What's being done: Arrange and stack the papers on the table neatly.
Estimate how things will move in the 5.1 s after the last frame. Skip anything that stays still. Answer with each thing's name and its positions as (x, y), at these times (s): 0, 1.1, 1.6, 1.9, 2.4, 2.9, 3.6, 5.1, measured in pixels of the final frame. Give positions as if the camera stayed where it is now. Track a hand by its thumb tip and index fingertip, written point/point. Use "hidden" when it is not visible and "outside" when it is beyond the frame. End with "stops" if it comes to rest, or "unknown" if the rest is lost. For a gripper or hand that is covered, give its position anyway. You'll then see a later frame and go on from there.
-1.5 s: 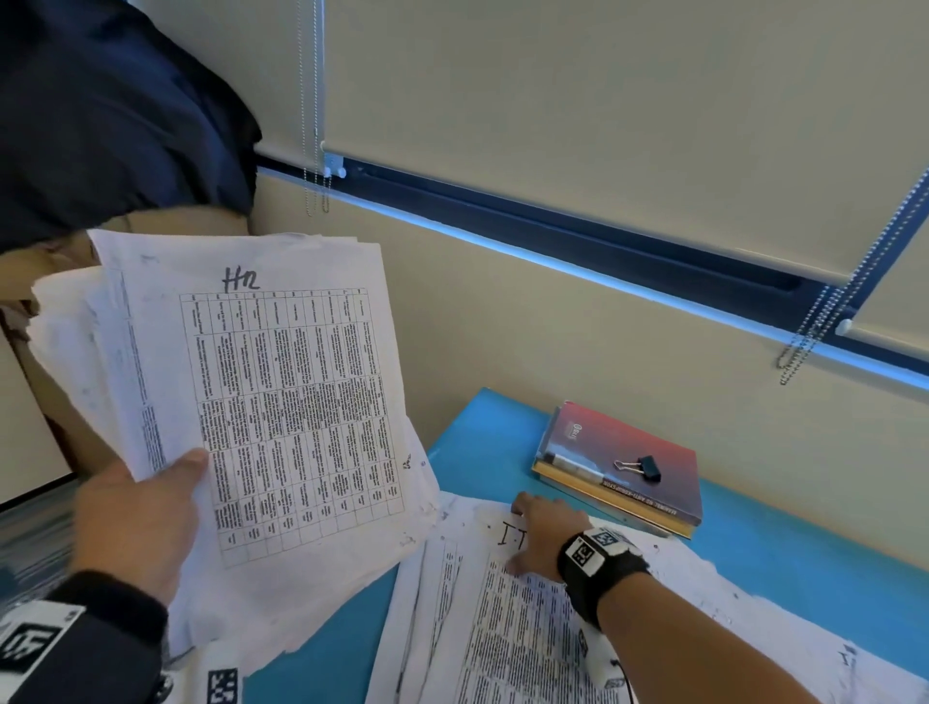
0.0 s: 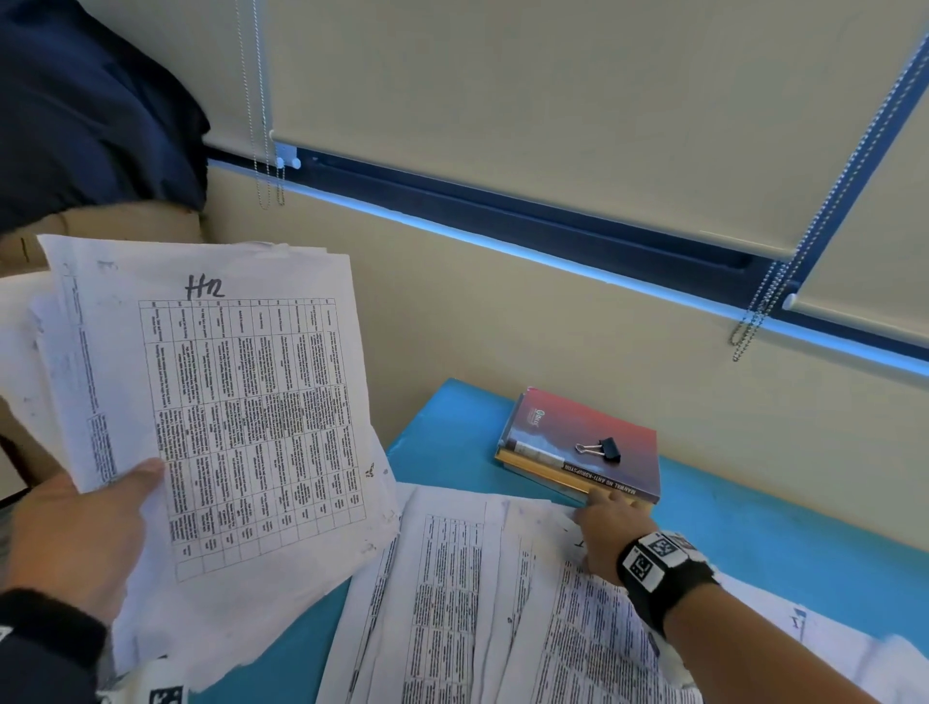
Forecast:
thick stack of printed papers (HR sheet): (232, 435) (433, 351) (498, 395) (602, 518) (648, 551) (646, 565) (625, 469) (607, 576)
sheaf of printed sheets marked IT: (595, 631) (522, 588) (587, 573) (636, 523) hidden hidden hidden hidden
left hand: (157, 463)/(148, 475) (387, 517)/(383, 556) (498, 552)/(484, 501) (500, 478)/(514, 468) (570, 542)/(563, 502) (550, 487)/(552, 474) (492, 498)/(487, 471) (465, 458)/(475, 470)
right hand: (582, 556)/(580, 525) (540, 426)/(529, 397) (601, 422)/(592, 397) (747, 366)/(810, 317) (716, 523)/(719, 519) (719, 529)/(732, 541) (761, 549)/(745, 516) (741, 601)/(726, 554)

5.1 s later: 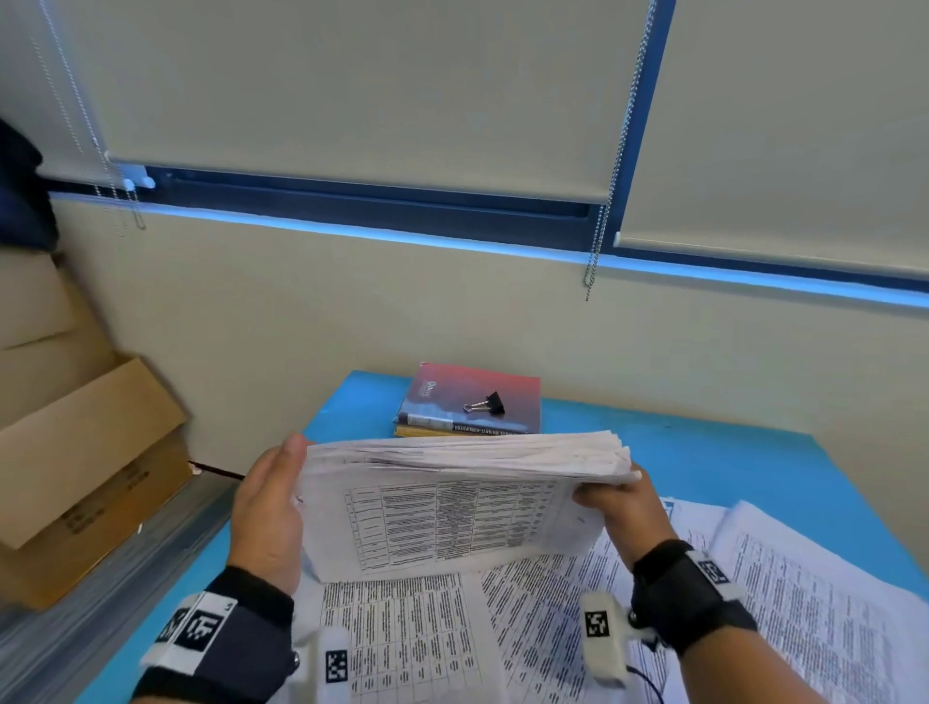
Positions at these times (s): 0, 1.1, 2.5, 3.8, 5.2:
thick stack of printed papers (HR sheet): (457, 508) (438, 498) (468, 475) (368, 508) (374, 514)
second sheaf of printed sheets marked IT: (813, 613) (813, 613) (813, 613) (781, 640) (744, 627)
left hand: (303, 434)/(325, 445) (300, 462)/(262, 405) (418, 493)/(411, 473) (341, 533)/(350, 506) (343, 540)/(350, 509)
right hand: (578, 501)/(567, 466) (553, 483)/(545, 454) (531, 515)/(535, 512) (781, 560)/(801, 541) (690, 527)/(680, 499)

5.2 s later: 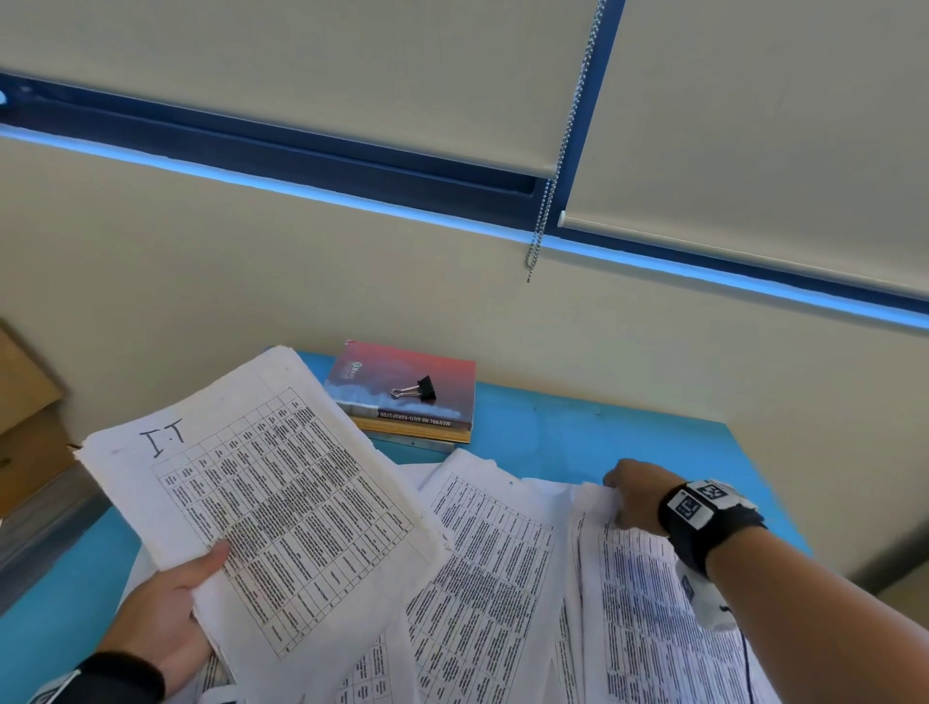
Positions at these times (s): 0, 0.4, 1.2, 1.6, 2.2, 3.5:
thick stack of printed papers (HR sheet): (276, 515) (278, 516) (292, 497) (324, 413) (353, 368) (378, 486)
second sheaf of printed sheets marked IT: (660, 617) (645, 605) (713, 523) (646, 431) (475, 589) hidden
left hand: (235, 547)/(243, 511) (238, 545)/(246, 511) (232, 516)/(237, 489) (262, 390)/(271, 392) (323, 422)/(356, 419) (297, 500)/(290, 443)
right hand: (615, 517)/(608, 488) (596, 522)/(595, 504) (750, 389)/(755, 406) (703, 274)/(698, 260) (490, 314)/(488, 322) (460, 472)/(464, 410)

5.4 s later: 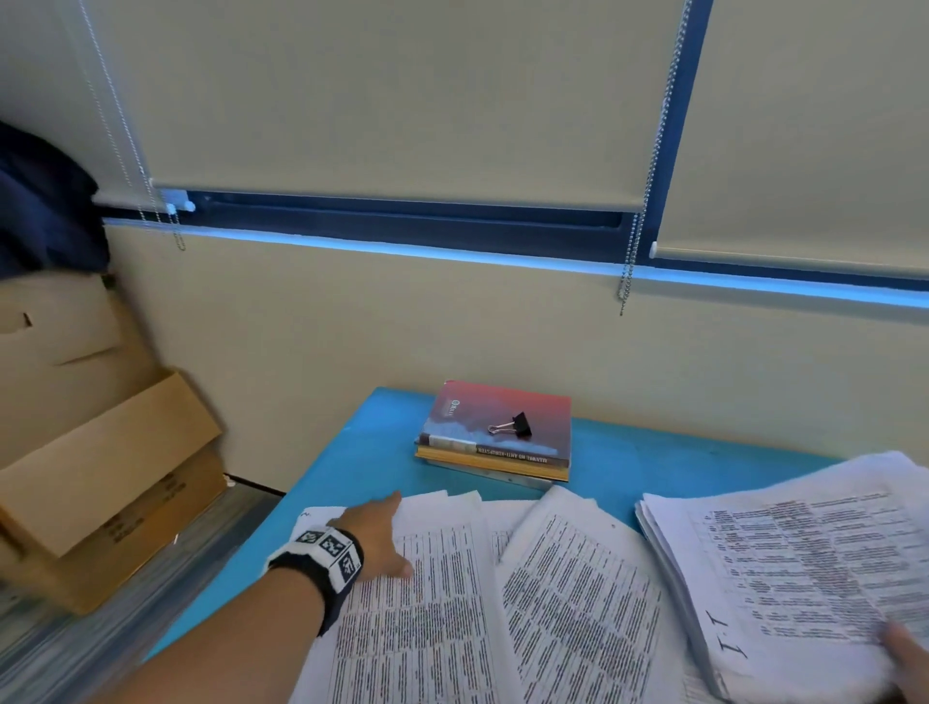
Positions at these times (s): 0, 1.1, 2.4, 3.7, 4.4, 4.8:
thick stack of printed papers (HR sheet): hidden hidden hidden (536, 534) (531, 493) (536, 495)

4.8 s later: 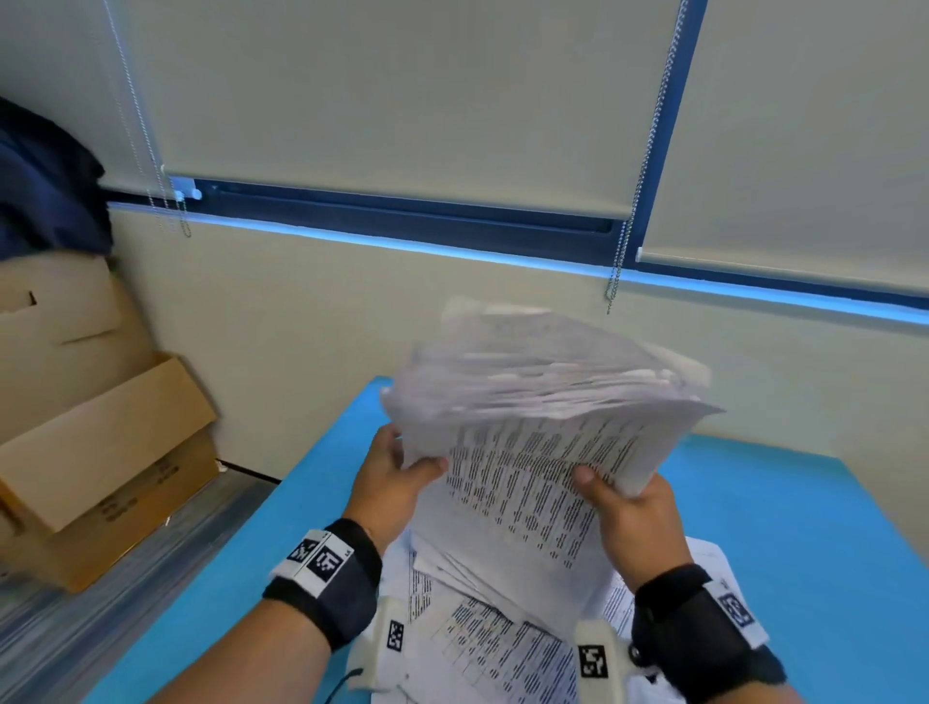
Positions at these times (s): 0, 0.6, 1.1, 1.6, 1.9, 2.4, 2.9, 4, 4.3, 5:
thick stack of printed papers (HR sheet): (530, 464) (530, 412) (471, 490) (472, 504) (468, 507) (474, 500) (448, 477) (381, 449) (303, 497) (290, 503)
sheaf of printed sheets marked ADMIN: (501, 650) (501, 650) (501, 650) (501, 650) (501, 650) (501, 650) (501, 650) (501, 650) (509, 597) (536, 608)
left hand: (451, 454)/(428, 424) (414, 473)/(411, 446) (357, 485)/(358, 458) (355, 510)/(360, 480) (330, 443)/(344, 440) (340, 417)/(340, 411) (416, 433)/(405, 446) (337, 478)/(340, 456) (275, 527)/(289, 506) (271, 535)/(281, 515)
right hand: (576, 470)/(575, 458) (566, 455)/(553, 436) (588, 507)/(591, 472) (585, 509)/(585, 486) (598, 521)/(590, 473) (581, 503)/(583, 492) (561, 415)/(579, 384) (547, 502)/(550, 482) (567, 551)/(600, 497) (620, 516)/(611, 520)

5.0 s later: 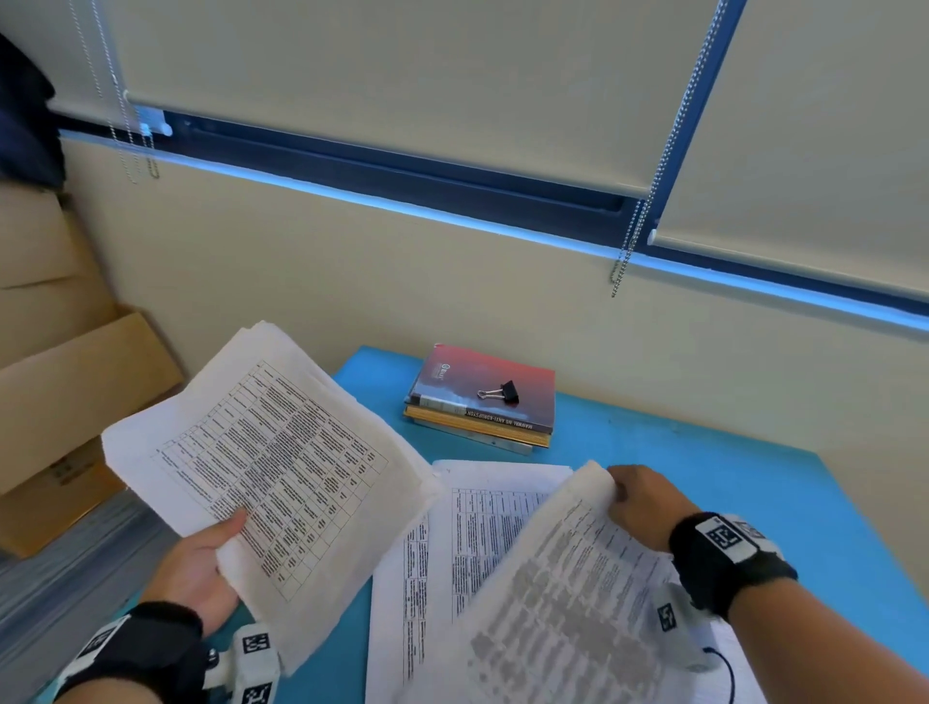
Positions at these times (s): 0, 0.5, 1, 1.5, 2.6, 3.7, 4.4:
thick stack of printed papers (HR sheet): (276, 479) (261, 474) (256, 472) (263, 480) (282, 431) (459, 407) (278, 458)
sheaf of printed sheets marked ADMIN: (566, 610) (520, 572) (504, 563) (498, 562) (594, 535) (562, 423) hidden
left hand: (254, 512)/(267, 492) (246, 512)/(262, 486) (246, 512)/(252, 487) (243, 513)/(252, 487) (254, 460)/(266, 436) (430, 438)/(434, 420) (251, 499)/(258, 474)
right hand: (619, 503)/(611, 507) (507, 503)/(502, 478) (495, 504)/(500, 487) (495, 515)/(490, 469) (626, 439)/(643, 444) (545, 305)/(593, 311) (607, 544)/(598, 496)

